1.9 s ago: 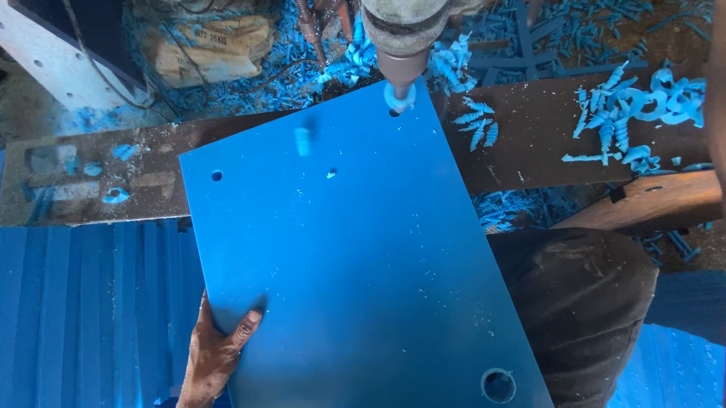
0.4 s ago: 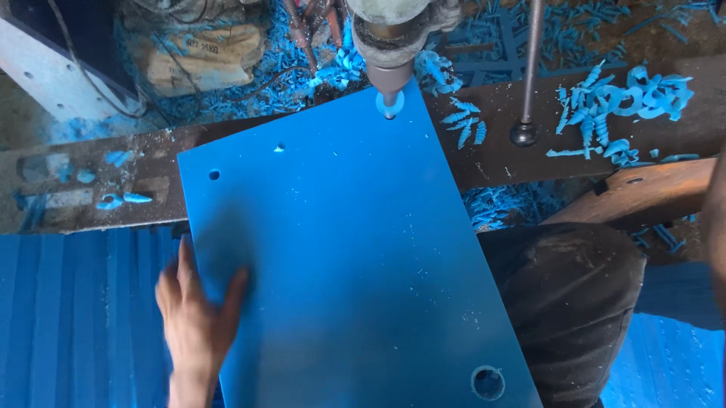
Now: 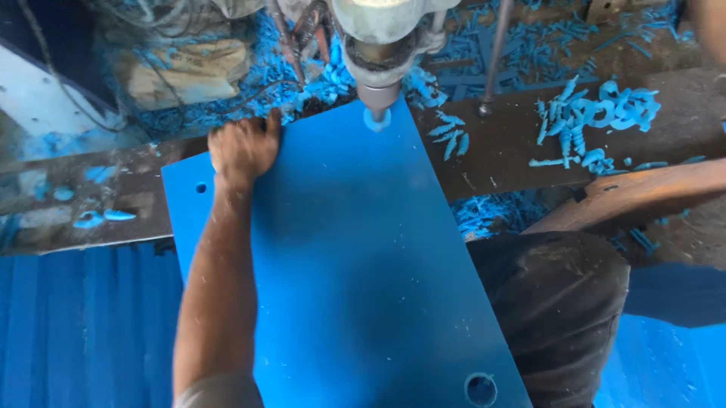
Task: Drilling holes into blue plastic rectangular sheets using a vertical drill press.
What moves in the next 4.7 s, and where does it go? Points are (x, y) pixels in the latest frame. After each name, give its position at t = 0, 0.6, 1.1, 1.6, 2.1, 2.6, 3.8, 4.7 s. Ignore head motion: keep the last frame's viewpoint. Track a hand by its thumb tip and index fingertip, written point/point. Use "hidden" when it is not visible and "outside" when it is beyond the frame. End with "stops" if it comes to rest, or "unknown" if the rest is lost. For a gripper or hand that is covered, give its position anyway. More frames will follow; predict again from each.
blue plastic sheet: (340, 270) (336, 257) (336, 255) (335, 254) (337, 256) stops
drill press feed lever: hidden hidden (563, 16) (553, 15) (551, 7) (547, 8) stops
left hand: (276, 109)/(255, 116) (265, 77)/(251, 104) (264, 77)/(250, 102) (266, 83)/(254, 109) (267, 86)/(255, 111) (267, 90)/(256, 115) (271, 100)/(264, 115) (275, 96)/(262, 112)

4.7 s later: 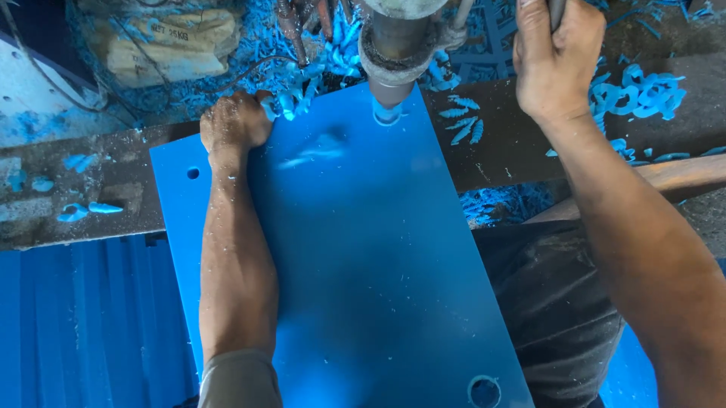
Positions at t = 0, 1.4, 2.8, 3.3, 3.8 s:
drill press feed lever: (556, 14) (547, 13) hidden (532, 7) (527, 4)
right hand: outside/(523, 37) outside/(519, 23) unknown

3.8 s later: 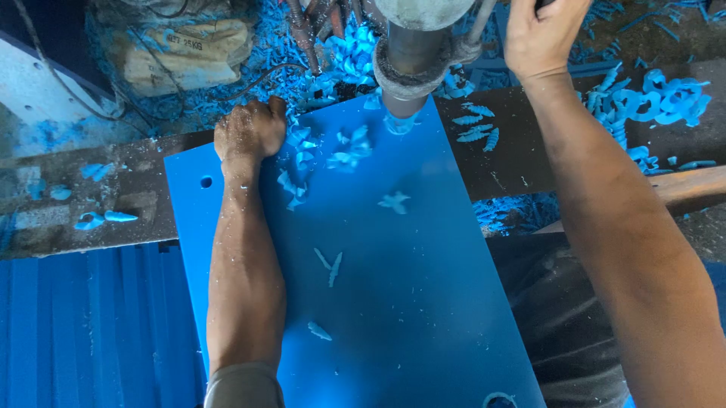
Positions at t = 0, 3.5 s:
blue plastic sheet: (346, 272) (346, 295)
left hand: (272, 95)/(261, 116) (477, 312)/(461, 284)

